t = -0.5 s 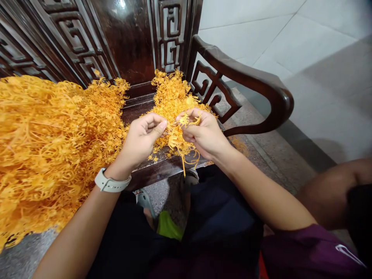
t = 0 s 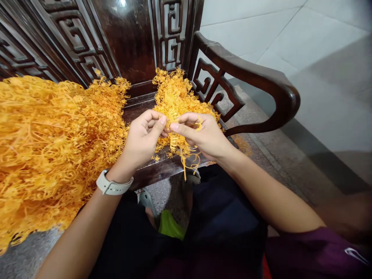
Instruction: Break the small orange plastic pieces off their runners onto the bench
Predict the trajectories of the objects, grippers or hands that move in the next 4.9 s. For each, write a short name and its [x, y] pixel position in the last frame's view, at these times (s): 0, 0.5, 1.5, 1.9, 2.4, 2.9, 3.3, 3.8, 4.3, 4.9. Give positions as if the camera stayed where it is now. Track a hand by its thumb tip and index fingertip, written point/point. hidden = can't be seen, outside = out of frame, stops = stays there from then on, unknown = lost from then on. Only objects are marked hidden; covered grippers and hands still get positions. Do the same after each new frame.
orange plastic runner sprig: [185, 147] [187, 159] [192, 160] [192, 135] [200, 134] [194, 131] [186, 122] [175, 140] [190, 140] [187, 150]
left hand: [172, 118]/[165, 124] [173, 118]/[167, 124] [183, 136]/[174, 139] [174, 121]/[172, 122] [176, 105]/[170, 97] [175, 102]/[177, 117] [182, 106]/[176, 113] [173, 119]/[166, 117] [170, 108]/[172, 105] [178, 117]/[175, 129]
right hand: [170, 126]/[175, 128] [172, 122]/[180, 126] [186, 128]/[188, 135] [194, 105]/[199, 111] [196, 104]/[202, 106] [182, 113]/[191, 110] [170, 114]/[178, 118] [174, 125]/[176, 123] [177, 119]/[183, 120] [182, 117]/[187, 130]

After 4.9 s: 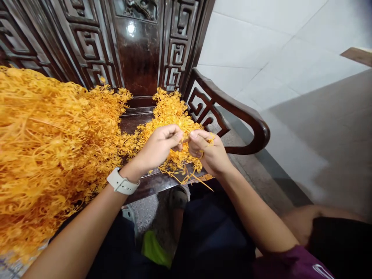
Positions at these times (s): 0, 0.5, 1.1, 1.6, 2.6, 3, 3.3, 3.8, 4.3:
orange plastic runner sprig: [189, 164] [185, 169] [195, 159] [191, 163] [182, 165] [184, 162] [189, 159] [191, 149] [193, 137]
small orange plastic flower piece: hidden hidden hidden hidden [165, 134] [152, 117] [159, 119] hidden hidden
left hand: [183, 133]/[180, 143] [188, 144]/[176, 143] [163, 126]/[167, 120] [179, 128]/[176, 136] [159, 118]/[163, 124] [149, 98]/[157, 109] [156, 112]/[161, 111] [187, 133]/[184, 133] [196, 152]/[190, 156]
right hand: [189, 134]/[189, 146] [190, 125]/[195, 140] [179, 132]/[179, 141] [178, 140]/[180, 152] [180, 138]/[179, 151] [184, 128]/[183, 142] [189, 123]/[185, 133] [199, 120]/[190, 127] [215, 111]/[196, 126]

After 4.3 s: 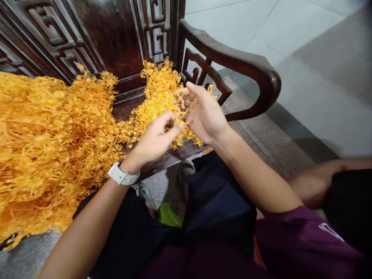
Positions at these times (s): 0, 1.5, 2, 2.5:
orange plastic runner sprig: [185, 110] [197, 72] [248, 168] hidden
left hand: [184, 125]/[177, 130] [134, 88]/[137, 91] [147, 122]/[146, 124] [99, 141]/[103, 141]
right hand: [193, 68]/[178, 96] [323, 23]/[259, 59] unknown

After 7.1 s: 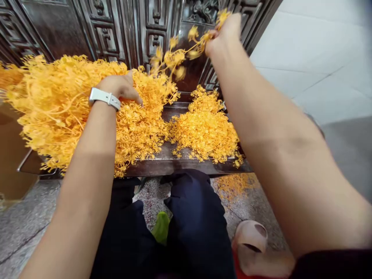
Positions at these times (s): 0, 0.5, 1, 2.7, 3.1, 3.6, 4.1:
orange plastic runner sprig: hidden hidden [328, 66] hidden [171, 157] [176, 159] [190, 160]
left hand: [145, 105]/[128, 88] [153, 102]/[136, 78] [207, 57]/[177, 55] unknown

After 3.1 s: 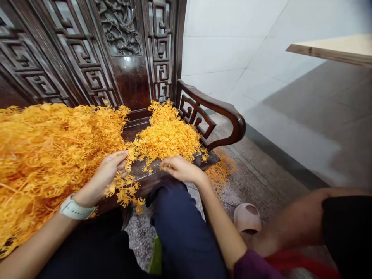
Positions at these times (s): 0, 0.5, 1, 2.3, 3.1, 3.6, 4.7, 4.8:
orange plastic runner sprig: [126, 182] [130, 183] [141, 179] [127, 171] [140, 166] [142, 171] [136, 164] [131, 163]
left hand: [132, 151]/[121, 161] [144, 156]/[138, 166] [159, 158]/[150, 167] [132, 148]/[121, 155] [148, 144]/[144, 146] [154, 146]/[140, 162] [127, 130]/[114, 150] [115, 123]/[106, 149]
right hand: [162, 163]/[160, 163] [165, 145]/[163, 137] [169, 140]/[169, 150] [156, 123]/[155, 124] [145, 142]/[144, 147] [150, 138]/[152, 153] [162, 133]/[164, 150] [164, 132]/[163, 148]

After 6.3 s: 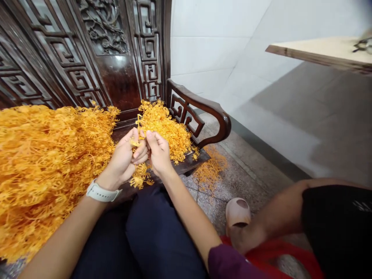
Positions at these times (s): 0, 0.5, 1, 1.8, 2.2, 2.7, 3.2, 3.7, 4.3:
orange plastic runner sprig: [140, 159] [146, 158] [140, 157] [140, 149] [136, 158] [137, 163] [137, 163] [131, 162] [138, 155]
left hand: [146, 129]/[143, 139] [150, 128]/[147, 138] [132, 124]/[137, 132] [138, 130]/[148, 128] [140, 133]/[141, 138] [134, 137]/[136, 140] [125, 124]/[136, 138] [119, 124]/[124, 128] [137, 133]/[140, 139]
right hand: [149, 130]/[148, 143] [153, 136]/[158, 144] [169, 127]/[173, 141] [141, 140]/[142, 144] [144, 144]/[145, 155] [153, 140]/[155, 150] [155, 126]/[159, 127] [137, 149]/[135, 152] [154, 142]/[146, 143]

